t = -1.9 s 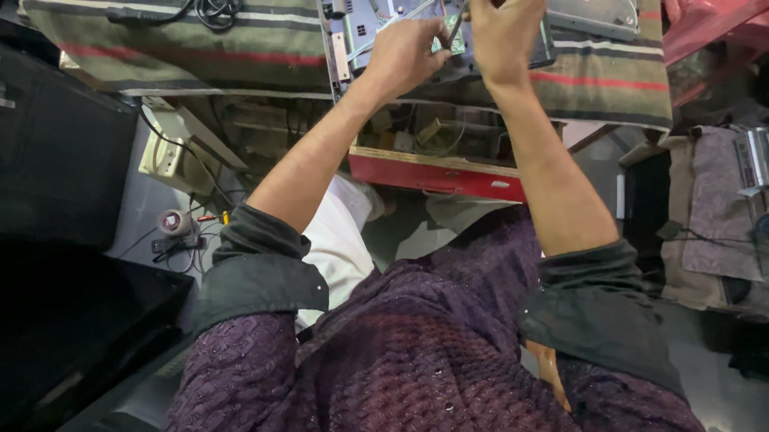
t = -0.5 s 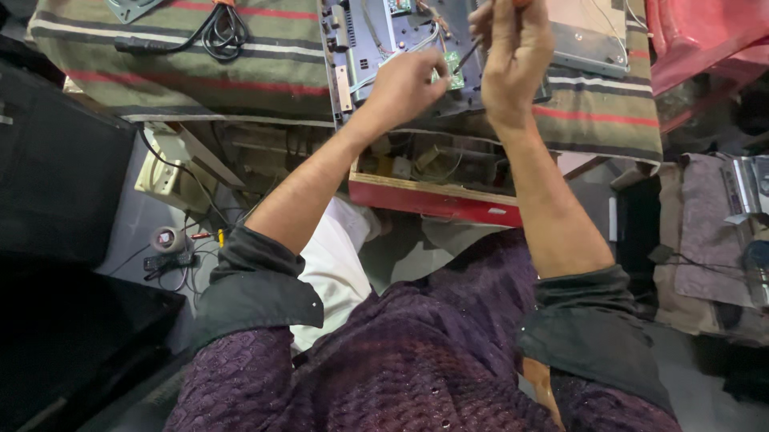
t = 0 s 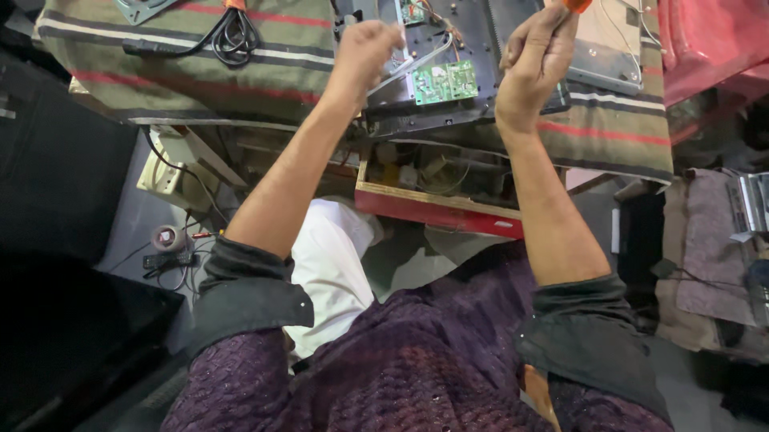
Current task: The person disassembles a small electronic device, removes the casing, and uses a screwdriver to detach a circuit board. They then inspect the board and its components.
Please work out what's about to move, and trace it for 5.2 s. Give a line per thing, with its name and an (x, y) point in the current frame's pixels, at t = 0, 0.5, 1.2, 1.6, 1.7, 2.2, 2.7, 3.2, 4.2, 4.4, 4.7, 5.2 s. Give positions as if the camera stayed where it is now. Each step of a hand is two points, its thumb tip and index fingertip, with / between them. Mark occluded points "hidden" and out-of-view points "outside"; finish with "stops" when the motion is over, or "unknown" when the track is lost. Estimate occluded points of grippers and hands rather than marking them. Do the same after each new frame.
orange-handled screwdriver: (562, 18) (533, 17) (541, 18) (585, 33) (630, 42) (592, 63) (565, 58) stops
left hand: (403, 29)/(398, 41) (412, 74)/(412, 62) (414, 55)/(401, 54) (402, 48)/(391, 43) (403, 49)/(391, 44) (406, 51)/(391, 46) (410, 53)/(394, 47) (412, 53)/(398, 46) stops
right hand: (552, 13)/(531, 25) (528, 23)/(514, 19) (535, 27)/(518, 14) (620, 12)/(586, 32) (667, 12)/(634, 34) (590, 73)/(604, 74) (566, 67)/(584, 47) (442, 119)/(436, 60) (440, 119)/(439, 67) (442, 120)/(440, 67) (431, 118)/(434, 73) (429, 121)/(440, 73)

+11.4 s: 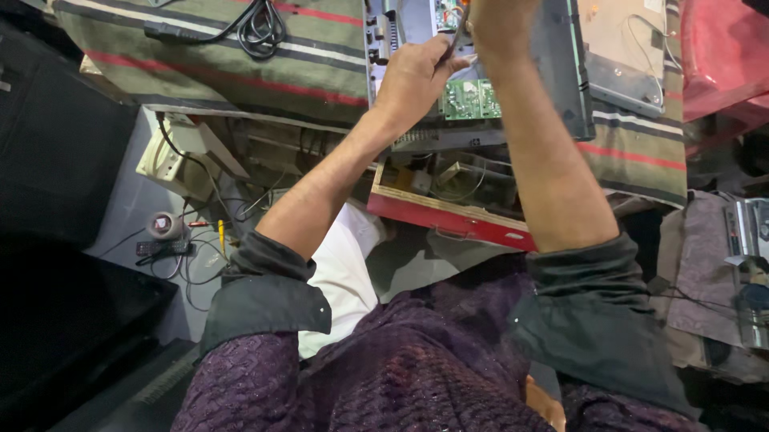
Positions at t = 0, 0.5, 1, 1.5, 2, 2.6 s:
orange-handled screwdriver: hidden hidden (449, 28) (453, 37) (452, 36) (493, 38)
left hand: (466, 60)/(445, 60) (456, 60)/(446, 58) (458, 61)/(434, 65) (450, 74)/(440, 67) (441, 87)/(438, 70) (431, 85)/(431, 76)

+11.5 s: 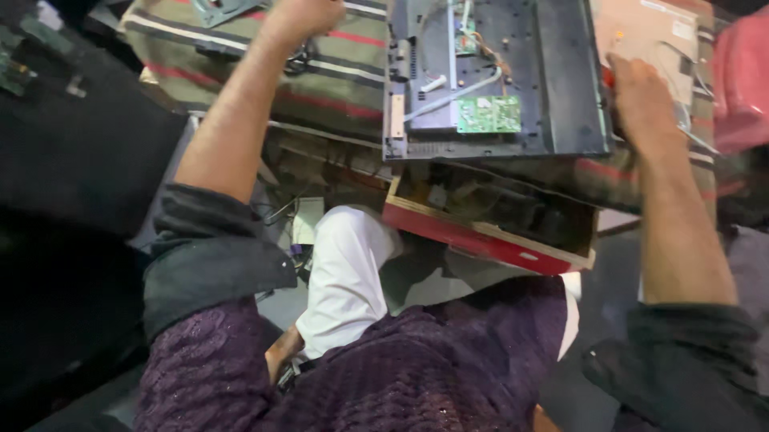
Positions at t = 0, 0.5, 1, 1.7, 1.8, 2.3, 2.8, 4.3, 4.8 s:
orange-handled screwdriver: (610, 79) (641, 103) stops
small green and tan circuit board: (488, 114) (488, 114) (487, 117) (500, 88) (499, 75) (516, 71) (503, 60) (500, 60) (495, 47)
right hand: (617, 76)/(608, 57) (578, 58)/(583, 44) (481, 145)/(484, 87) (493, 112)/(490, 68) (502, 102)/(493, 66) (531, 88)/(510, 57) (548, 65)/(535, 50) (527, 76)/(526, 70) (512, 74)/(525, 52)

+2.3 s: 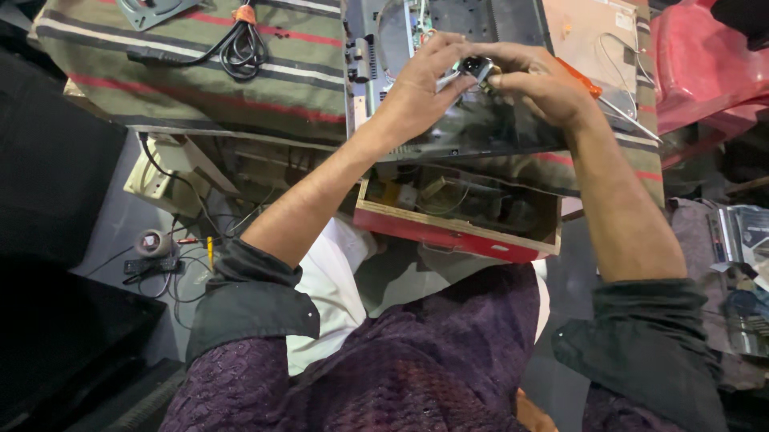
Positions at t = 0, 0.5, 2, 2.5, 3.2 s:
small green and tan circuit board: (477, 68) (462, 56) (459, 56) (454, 44) (450, 44)
left hand: (476, 83)/(483, 45) (432, 44)/(426, 32) (434, 55)/(429, 23) (434, 58)/(424, 21) (432, 52)/(423, 26)
right hand: (493, 84)/(469, 53) (505, 60)/(492, 44) (487, 71)/(485, 66) (472, 70)/(483, 47) (477, 53)/(478, 43)

